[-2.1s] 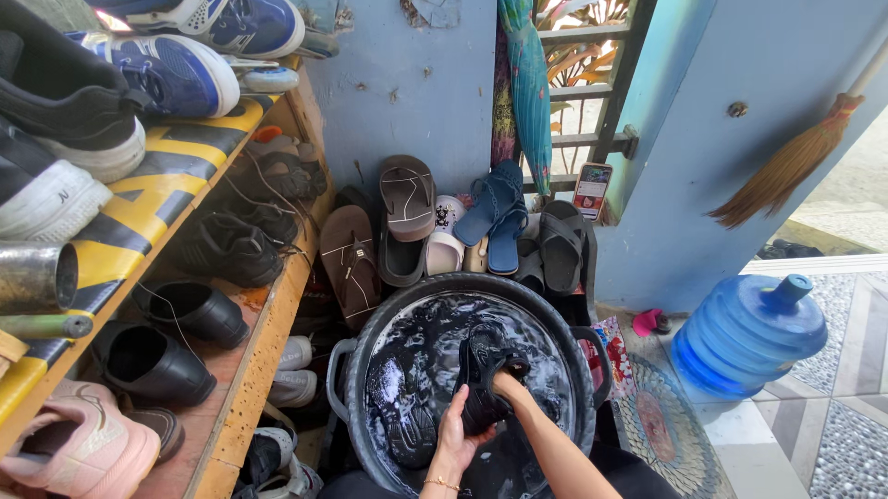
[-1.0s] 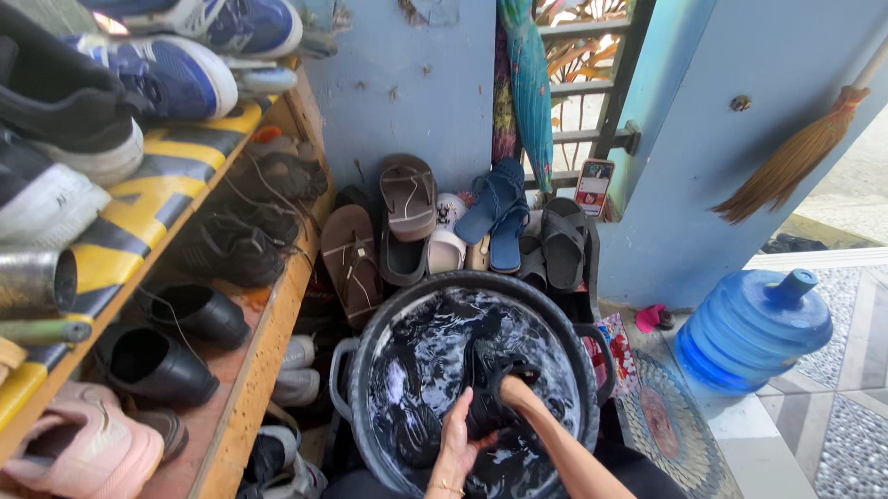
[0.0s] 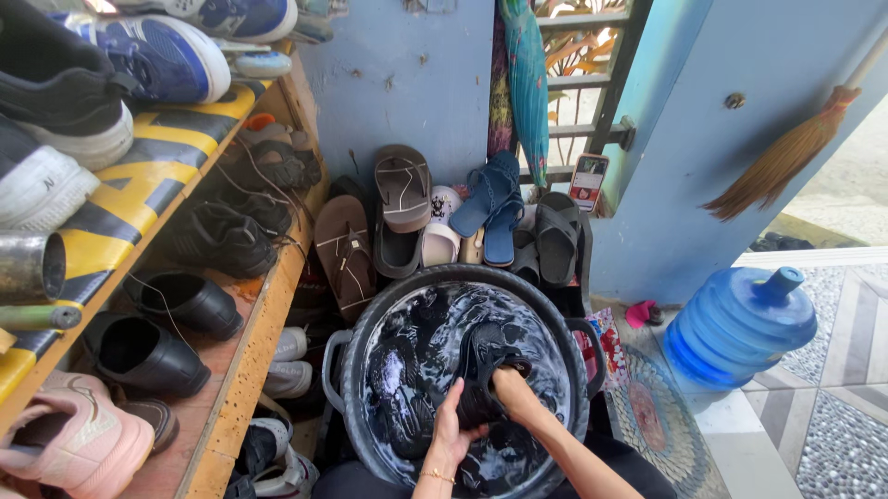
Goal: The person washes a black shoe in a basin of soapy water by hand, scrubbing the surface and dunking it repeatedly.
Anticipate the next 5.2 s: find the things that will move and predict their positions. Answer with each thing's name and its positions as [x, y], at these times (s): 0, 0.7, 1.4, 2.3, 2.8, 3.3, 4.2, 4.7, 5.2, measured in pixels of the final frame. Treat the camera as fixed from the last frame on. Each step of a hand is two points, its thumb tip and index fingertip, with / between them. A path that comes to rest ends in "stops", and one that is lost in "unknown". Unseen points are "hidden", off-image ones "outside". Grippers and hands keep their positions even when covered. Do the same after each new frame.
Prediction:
dark scrubbing sponge: hidden hidden hidden hidden [538, 355] [512, 375] [488, 376] [494, 347] [485, 340]
left hand: [459, 379]/[476, 392] [451, 376]/[470, 384] [451, 377]/[466, 386] [453, 376]/[476, 386] [451, 378]/[484, 389] [500, 395]/[466, 353] [448, 381]/[483, 378] [453, 375]/[480, 380] [450, 380]/[479, 384]
right hand: [486, 384]/[482, 371] [491, 397]/[473, 392] [493, 398]/[480, 394] [474, 414]/[471, 394] [534, 346]/[538, 334] [512, 381]/[506, 356] [490, 374]/[487, 364] [483, 346]/[488, 336] [475, 351]/[482, 337]

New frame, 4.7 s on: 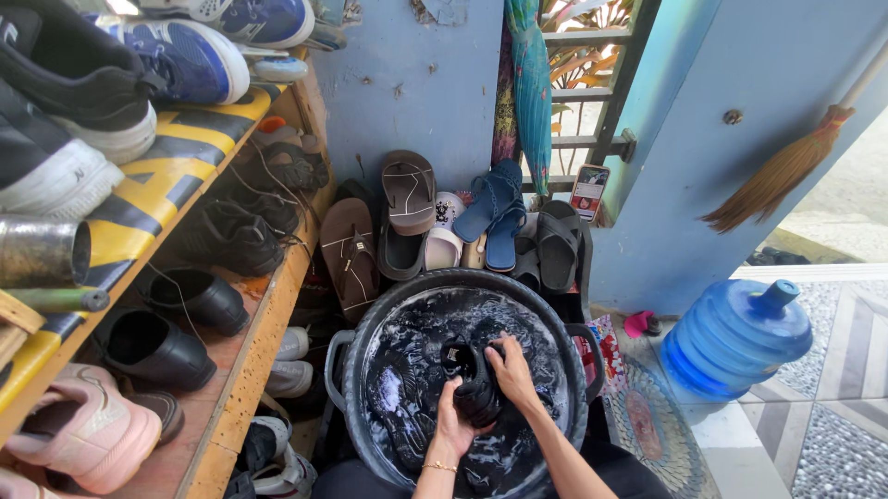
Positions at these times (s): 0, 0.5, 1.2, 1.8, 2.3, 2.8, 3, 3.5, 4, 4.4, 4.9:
black shoe: [476, 380] [472, 381] [478, 377] [476, 384] [477, 365] [482, 377] [478, 366] [494, 368] [483, 370] [479, 361] [477, 370]
dark scrubbing sponge: [497, 351] [489, 343] [508, 319] [504, 340] [488, 373] [504, 326] [499, 343] [508, 362] [517, 379] [506, 355] [478, 324]
left hand: [457, 376]/[482, 383] [453, 382]/[481, 387] [454, 382]/[472, 390] [457, 386]/[471, 397] [457, 380]/[474, 378] [460, 384]/[476, 390] [464, 376]/[477, 381] [475, 375]/[462, 365] [472, 376]/[456, 374] [492, 388]/[474, 383] [502, 397]/[460, 379]
right hand: [486, 350]/[492, 340] [479, 354]/[486, 340] [502, 321]/[508, 308] [501, 343]/[504, 326] [485, 394]/[481, 363] [499, 328]/[501, 312] [488, 369]/[489, 353] [501, 367]/[521, 347] [526, 353]/[533, 357] [497, 369]/[511, 336] [481, 340]/[472, 318]

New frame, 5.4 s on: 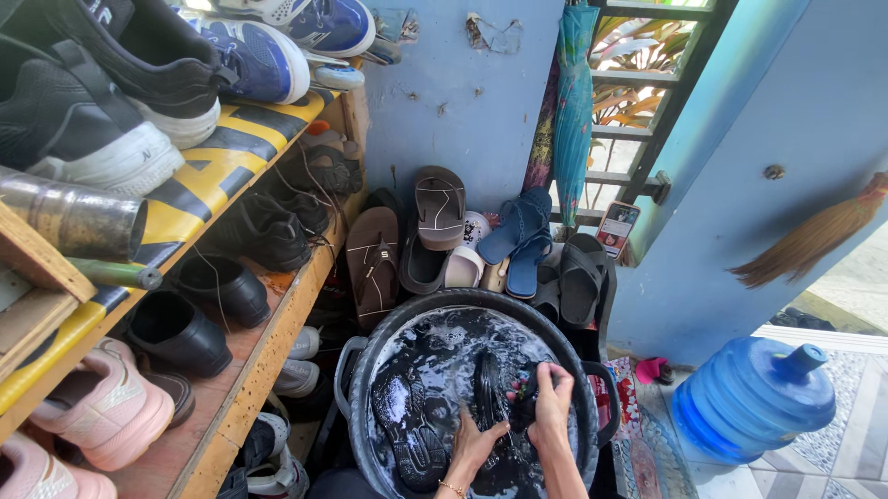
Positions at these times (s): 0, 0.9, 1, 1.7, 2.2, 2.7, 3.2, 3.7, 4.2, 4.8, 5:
black shoe: [494, 402] [489, 389] [484, 394] [494, 403] [493, 402] [512, 421] [491, 394] [477, 390] [483, 387] [481, 381] [489, 389]
dark scrubbing sponge: [527, 401] [491, 371] [489, 362] [501, 356] [504, 361] [533, 335] [506, 376] [495, 386] [483, 397] [497, 395] [503, 368]
left hand: [505, 426]/[458, 403] [487, 410]/[488, 405] [501, 426]/[492, 414] [510, 437]/[499, 408] [508, 437]/[503, 410] [510, 437]/[510, 423] [475, 398]/[491, 405] [460, 391]/[483, 397] [463, 392]/[483, 388] [460, 392]/[467, 387] [469, 398]/[481, 397]
right hand: [537, 366]/[544, 361] [476, 386]/[498, 361] [476, 375]/[498, 353] [488, 352]/[507, 339] [483, 369]/[499, 347] [525, 324]/[537, 332] [496, 373]/[507, 361] [483, 374]/[490, 352] [485, 410]/[488, 382] [500, 408]/[500, 384] [499, 374]/[504, 357]

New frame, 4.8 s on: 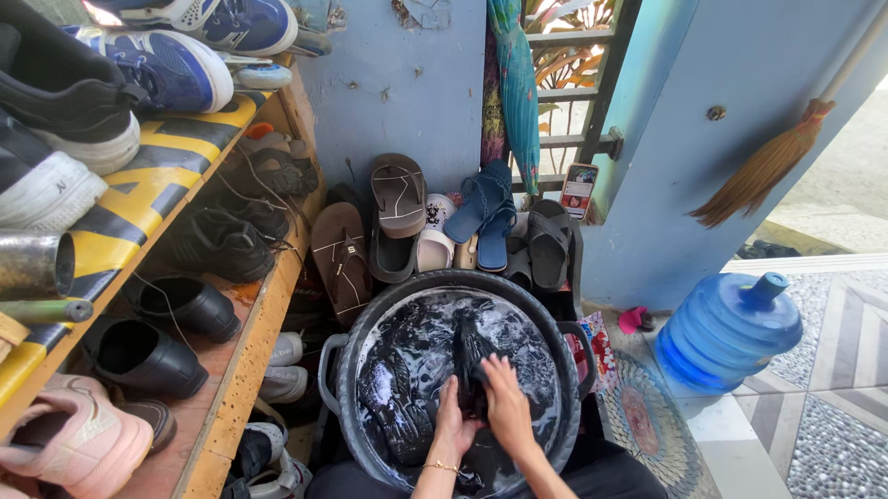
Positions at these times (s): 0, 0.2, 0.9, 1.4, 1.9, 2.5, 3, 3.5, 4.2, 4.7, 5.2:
black shoe: [470, 363] [478, 370] [477, 368] [486, 365] [490, 367] [489, 374] [492, 381] [490, 381] [493, 381] [486, 361] [486, 373]
dark scrubbing sponge: [484, 374] [488, 347] [472, 387] [388, 373] [421, 370] [487, 340] [483, 331] [484, 332] [488, 316] hidden hidden
left hand: [451, 377]/[458, 371] [460, 382]/[473, 378] [454, 375]/[468, 368] [486, 382]/[468, 379] [465, 379]/[480, 366] [465, 377]/[472, 375] [467, 381]/[491, 383] [463, 383]/[482, 381] [468, 386]/[489, 385] [456, 382]/[479, 370] [462, 384]/[486, 373]
right hand: [489, 386]/[486, 363] [485, 354]/[487, 337] [482, 399]/[476, 376] [395, 387]/[385, 370] [421, 377]/[420, 364] [487, 347]/[493, 327] [477, 342]/[486, 317] [473, 339]/[485, 313] [480, 325]/[490, 306] [469, 377]/[480, 349] [466, 388]/[475, 359]

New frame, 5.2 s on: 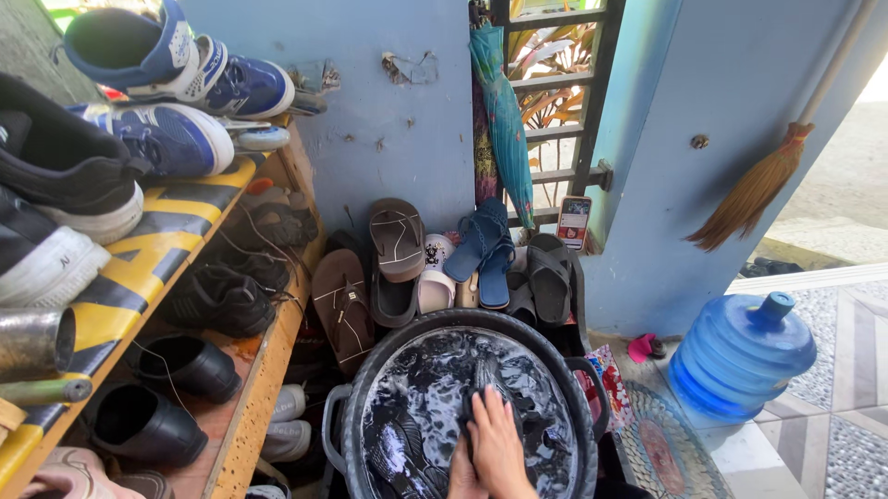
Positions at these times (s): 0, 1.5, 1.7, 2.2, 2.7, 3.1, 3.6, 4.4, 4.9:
black shoe: [490, 406] [488, 399] [496, 420] [488, 409] [516, 427] [501, 418] [508, 427] [491, 419] [492, 416]
dark scrubbing sponge: hidden [468, 408] [469, 403] [474, 390] [510, 354] [517, 370] [498, 367] [493, 380] [493, 373]
left hand: [466, 419]/[490, 406] [473, 425]/[492, 411] [473, 420]/[484, 414] [469, 422]/[475, 412] [498, 419]/[503, 419] [516, 445]/[494, 418] [520, 445]/[499, 407] [502, 429]/[478, 400] [513, 438]/[489, 402]
right hand: [470, 423]/[478, 393] [461, 425]/[468, 391] [474, 365]/[481, 336] [475, 395]/[486, 361] [498, 345]/[510, 346] [523, 353]/[523, 356] [493, 374]/[502, 353] [489, 398]/[494, 367] [485, 375]/[488, 365]

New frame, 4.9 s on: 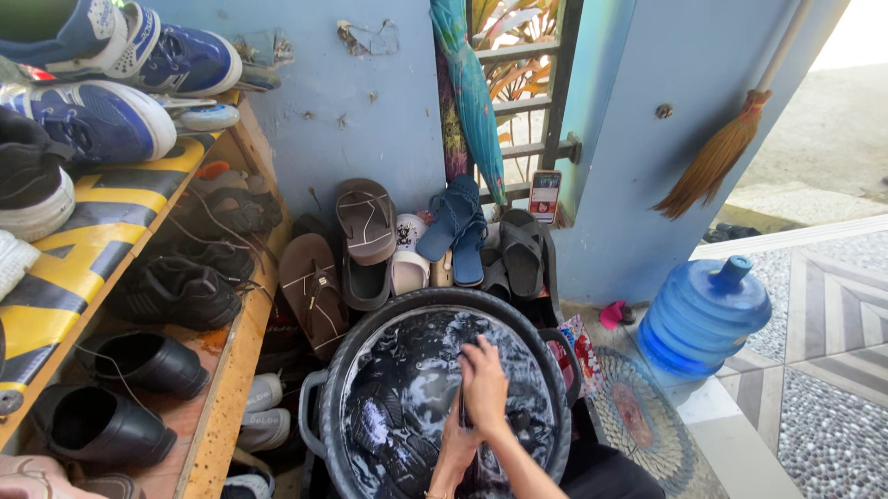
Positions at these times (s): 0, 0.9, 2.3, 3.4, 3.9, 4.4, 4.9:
black shoe: [470, 398] [486, 422] [466, 413] [465, 412] [459, 393] stops
dark scrubbing sponge: [469, 356] hidden [470, 370] [484, 369] [457, 424] [450, 433] [465, 384]
left hand: [491, 419]/[466, 385] [470, 403]/[473, 401] [456, 415]/[459, 425] [453, 412]/[460, 423] [444, 408]/[457, 409] [445, 414]/[457, 417] [446, 413]/[452, 417]
right hand: [461, 359]/[464, 348] [474, 377]/[469, 332] [471, 357]/[479, 343] [481, 376]/[485, 361] [458, 430]/[467, 394] [443, 441]/[466, 396] [460, 391]/[466, 364]

